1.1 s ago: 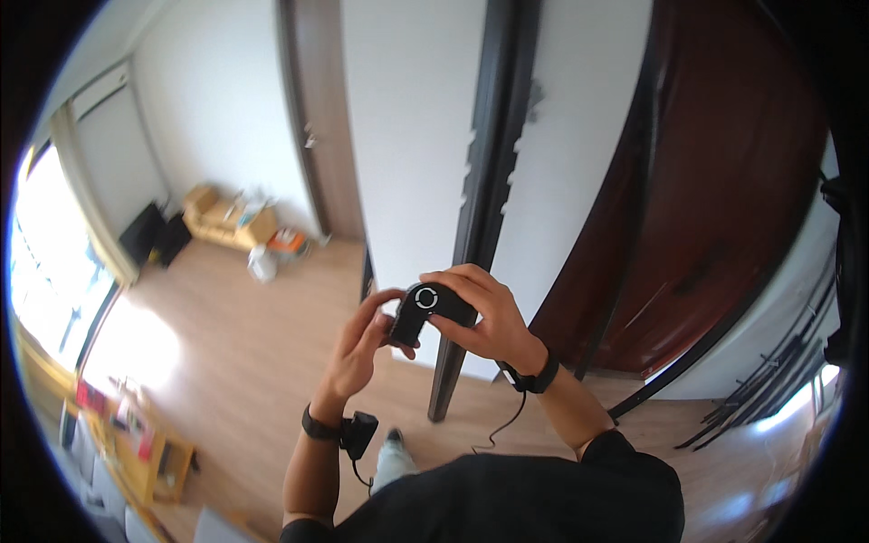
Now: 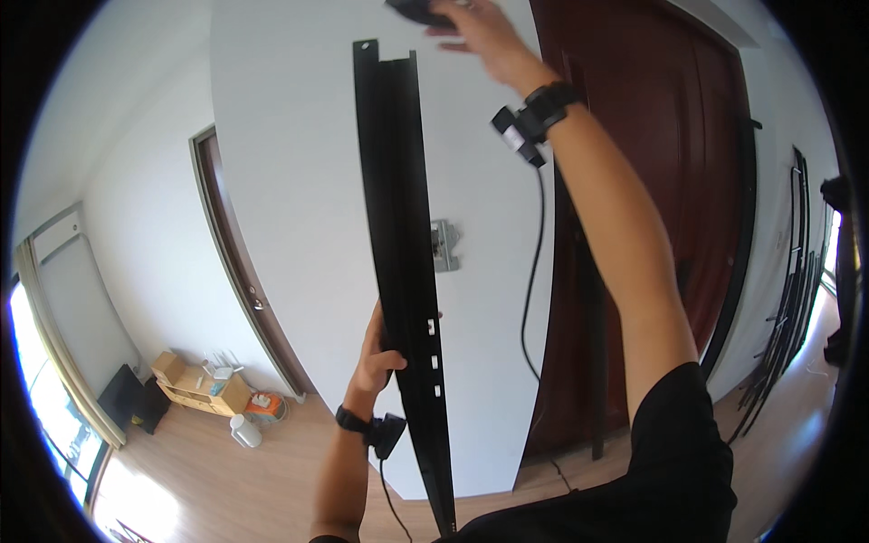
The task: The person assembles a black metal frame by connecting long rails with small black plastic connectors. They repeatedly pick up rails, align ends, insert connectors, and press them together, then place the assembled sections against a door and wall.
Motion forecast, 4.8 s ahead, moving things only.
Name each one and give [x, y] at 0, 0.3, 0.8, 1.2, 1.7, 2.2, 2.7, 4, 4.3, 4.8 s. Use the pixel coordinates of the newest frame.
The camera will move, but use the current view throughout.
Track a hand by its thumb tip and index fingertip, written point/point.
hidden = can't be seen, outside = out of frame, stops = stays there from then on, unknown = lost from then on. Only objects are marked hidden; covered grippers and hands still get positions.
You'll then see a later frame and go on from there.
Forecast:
black plastic corner connector: [414, 10] [346, 26] [308, 9] [312, 14] [319, 6] [322, 2] [326, 1] outside outside outside
long black metal rail: [407, 292] [381, 292] [372, 301] [360, 295] [363, 285] [362, 275] [364, 271] [362, 264] stops
left hand: [404, 355]/[407, 284] [379, 334]/[377, 306] [332, 71]/[295, 41] [307, 63]/[288, 24] [304, 52]/[281, 5] [306, 47]/[281, 2] [305, 46]/[281, 6] outside/[307, 25] outside/[302, 13] outside/[300, 11]
right hand: outside [364, 22]/[369, 24] [334, 0]/outside [328, 9]/[335, 18] [329, 2]/outside [333, 14]/outside [332, 19]/outside [338, 6]/outside outside outside

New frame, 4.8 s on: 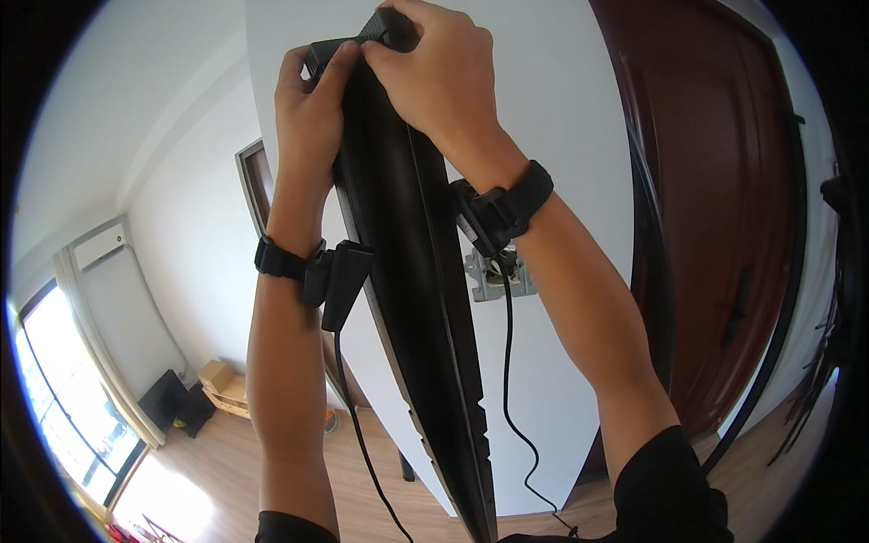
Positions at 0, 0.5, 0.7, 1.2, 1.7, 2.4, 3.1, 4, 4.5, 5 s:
black plastic corner connector: [360, 41] [373, 53] [373, 53] [379, 38] [383, 61] [363, 49] [366, 41] [355, 40] [364, 46] [364, 59]
long black metal rail: [421, 305] [434, 322] [431, 316] [437, 309] [437, 316] [425, 315] [424, 312] [416, 296] [416, 290] [419, 303]
left hand: [353, 47]/[341, 55] [368, 60]/[352, 64] [365, 65]/[344, 54] [327, 39]/[345, 41] [333, 59]/[364, 70] [362, 67]/[344, 34] [352, 69]/[333, 25] [344, 71]/[331, 26] [338, 73]/[333, 33] [352, 87]/[340, 46]
right hand: [381, 44]/[388, 27] [389, 60]/[411, 34] [384, 55]/[414, 28] [403, 28]/[415, 25] [419, 28]/[395, 48] [403, 15]/[382, 28] [389, 51]/[392, 17] [382, 48]/[388, 11] [385, 51]/[392, 26] [391, 71]/[388, 42]

